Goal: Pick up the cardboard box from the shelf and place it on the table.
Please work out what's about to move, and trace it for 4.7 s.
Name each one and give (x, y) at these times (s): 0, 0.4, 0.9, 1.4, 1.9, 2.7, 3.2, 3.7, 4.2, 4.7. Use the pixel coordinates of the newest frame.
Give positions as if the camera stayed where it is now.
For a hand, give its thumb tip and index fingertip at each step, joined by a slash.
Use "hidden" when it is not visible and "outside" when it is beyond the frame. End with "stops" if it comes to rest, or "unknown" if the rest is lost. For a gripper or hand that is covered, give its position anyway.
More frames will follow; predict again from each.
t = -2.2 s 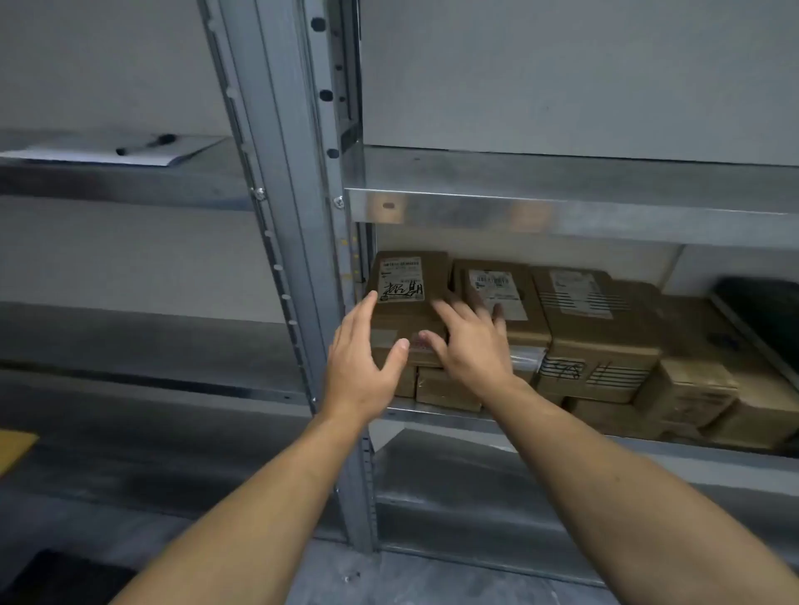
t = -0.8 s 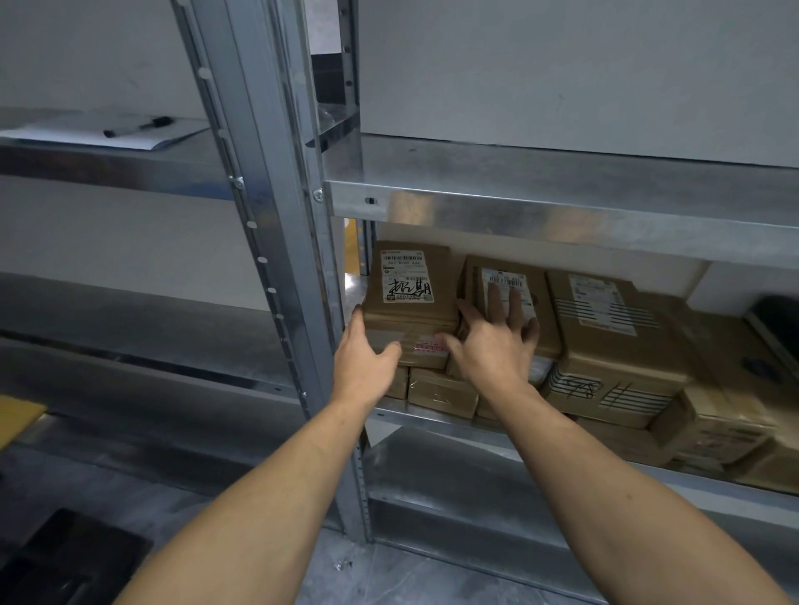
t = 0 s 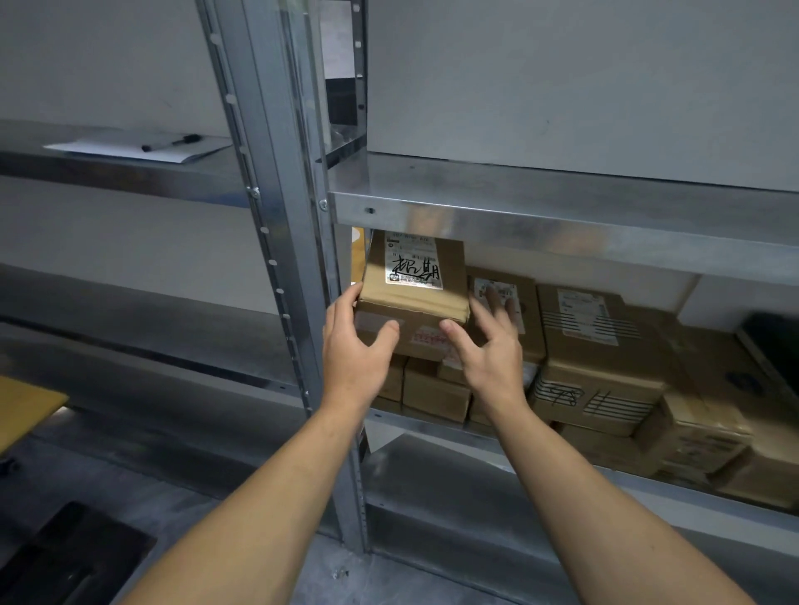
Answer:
cardboard box with handwritten label: (413, 291) (406, 312) (344, 401) outside outside outside outside outside outside outside
left hand: (393, 320)/(363, 282) (382, 359)/(350, 334) (291, 482)/(237, 445) outside unknown
right hand: (442, 319)/(465, 291) (449, 357)/(469, 315) (385, 479)/(427, 424) outside outside outside unknown

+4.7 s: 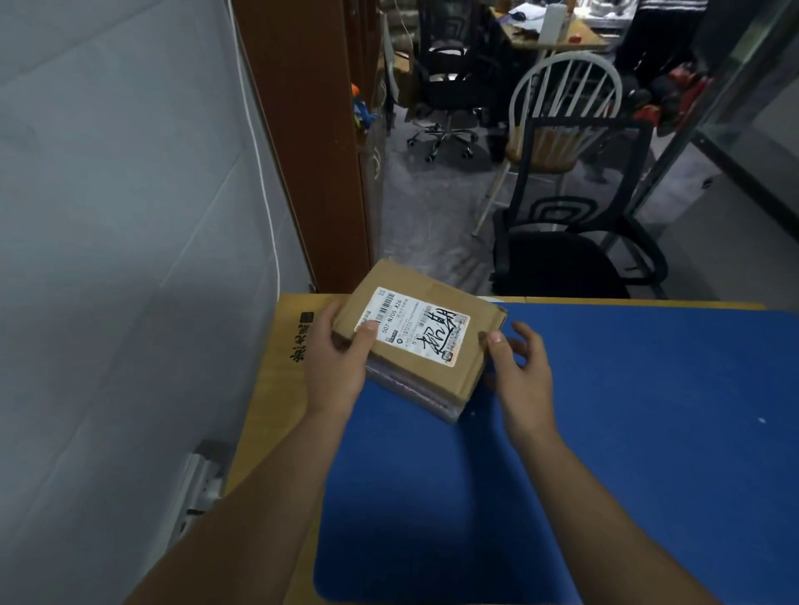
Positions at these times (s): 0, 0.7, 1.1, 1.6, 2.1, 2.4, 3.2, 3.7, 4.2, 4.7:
cardboard box with handwritten label: (418, 337) (403, 316) (401, 312) (402, 311) (402, 311) (400, 311) (400, 311) hidden hidden hidden
left hand: (372, 320)/(350, 299) (366, 325)/(334, 295) (365, 319)/(333, 290) (366, 319)/(332, 293) (386, 312)/(352, 270) (465, 345)/(439, 290) outside unknown
right hand: (493, 332)/(506, 320) (447, 333)/(470, 293) (445, 328)/(470, 287) (449, 328)/(473, 288) (476, 321)/(484, 286) (533, 356)/(542, 315) outside unknown

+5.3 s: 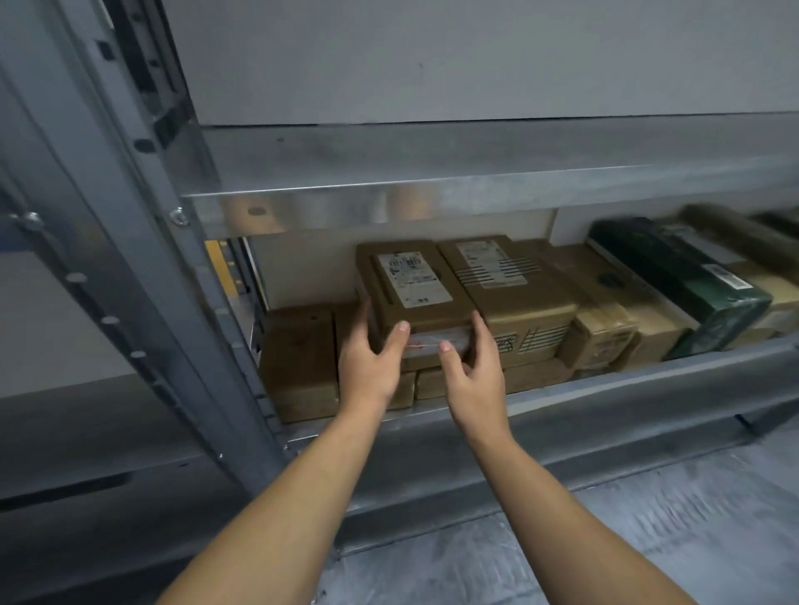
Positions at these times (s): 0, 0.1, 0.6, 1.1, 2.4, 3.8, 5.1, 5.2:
cardboard box with white tape and printed label: (415, 299) (415, 298) (405, 294) (389, 305) outside hidden hidden hidden
left hand: (403, 324)/(372, 299) (402, 318)/(372, 295) (385, 307)/(365, 295) (368, 342)/(344, 318) unknown
right hand: (443, 341)/(474, 308) (442, 340)/(475, 308) (437, 330)/(476, 298) (437, 342)/(454, 309) outside unknown

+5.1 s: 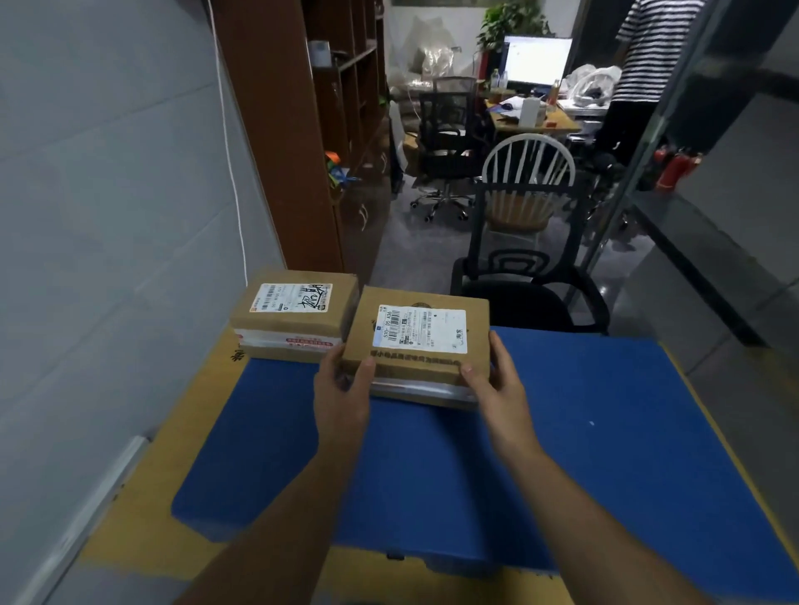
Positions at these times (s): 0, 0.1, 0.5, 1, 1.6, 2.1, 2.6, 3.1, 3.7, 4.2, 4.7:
cardboard box with white tape and printed label: (417, 346) (416, 337) (411, 322) (403, 325) (403, 325) (408, 336) stops
left hand: (369, 358)/(347, 341) (369, 348)/(347, 336) (373, 340)/(344, 321) (365, 343)/(339, 326) (364, 341)/(335, 320) (383, 361)/(368, 326) (491, 528)/(493, 469) outside unknown
right hand: (463, 362)/(486, 328) (461, 351)/(482, 319) (452, 331)/(473, 303) (442, 332)/(459, 307) (446, 327)/(465, 301) (460, 369)/(478, 338) (576, 598)/(611, 552) unknown

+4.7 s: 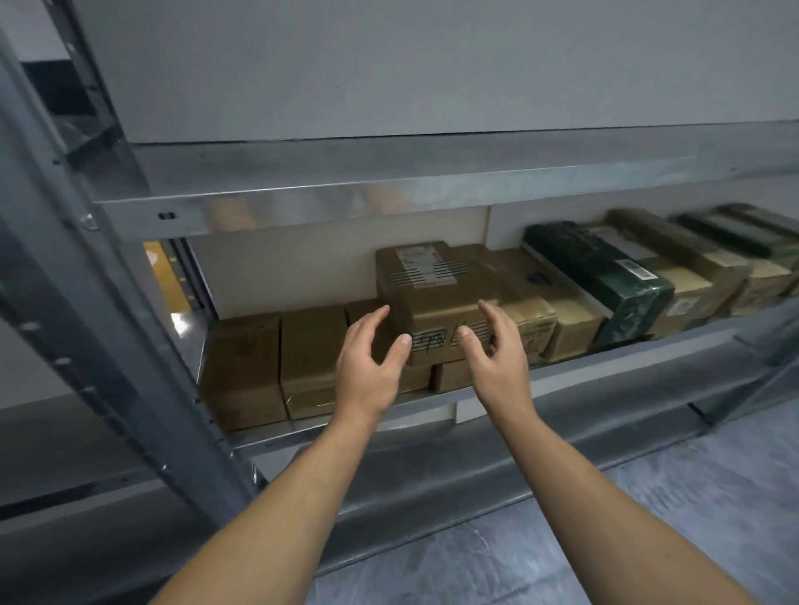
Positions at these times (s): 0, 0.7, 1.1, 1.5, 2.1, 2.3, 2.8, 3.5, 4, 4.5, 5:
cardboard box with green striped tape: (439, 299) (434, 295) (431, 295) (427, 334) (284, 505) outside hidden hidden hidden hidden hidden
left hand: (404, 336)/(387, 306) (422, 303)/(397, 300) (408, 320)/(383, 300) (426, 385)/(382, 361) outside outside unknown
right hand: (462, 326)/(479, 299) (465, 305)/(488, 283) (484, 314)/(494, 282) (490, 360)/(490, 319) (358, 504)/(364, 436) outside/(251, 519) outside unknown

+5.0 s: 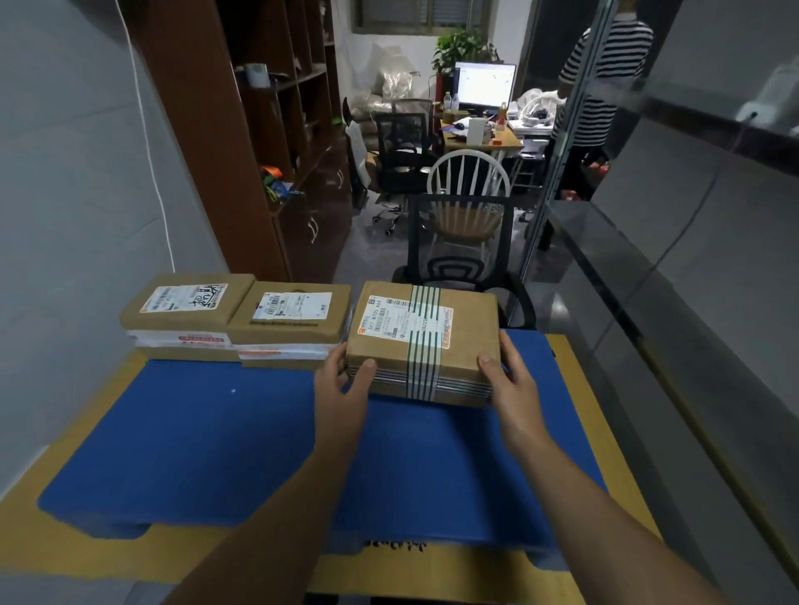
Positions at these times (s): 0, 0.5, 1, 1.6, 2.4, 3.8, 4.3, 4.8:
cardboard box with green striped tape: (423, 341) (413, 318) (411, 324) (409, 325) (396, 339) hidden hidden hidden
left hand: (369, 362)/(358, 342) (363, 342)/(350, 331) (363, 348)/(349, 335) (363, 350)/(342, 338) (390, 381)/(378, 346) unknown
right hand: (482, 356)/(498, 329) (465, 327)/(478, 305) (459, 331)/(467, 309) (455, 333)/(462, 311) (464, 388)/(483, 358) unknown

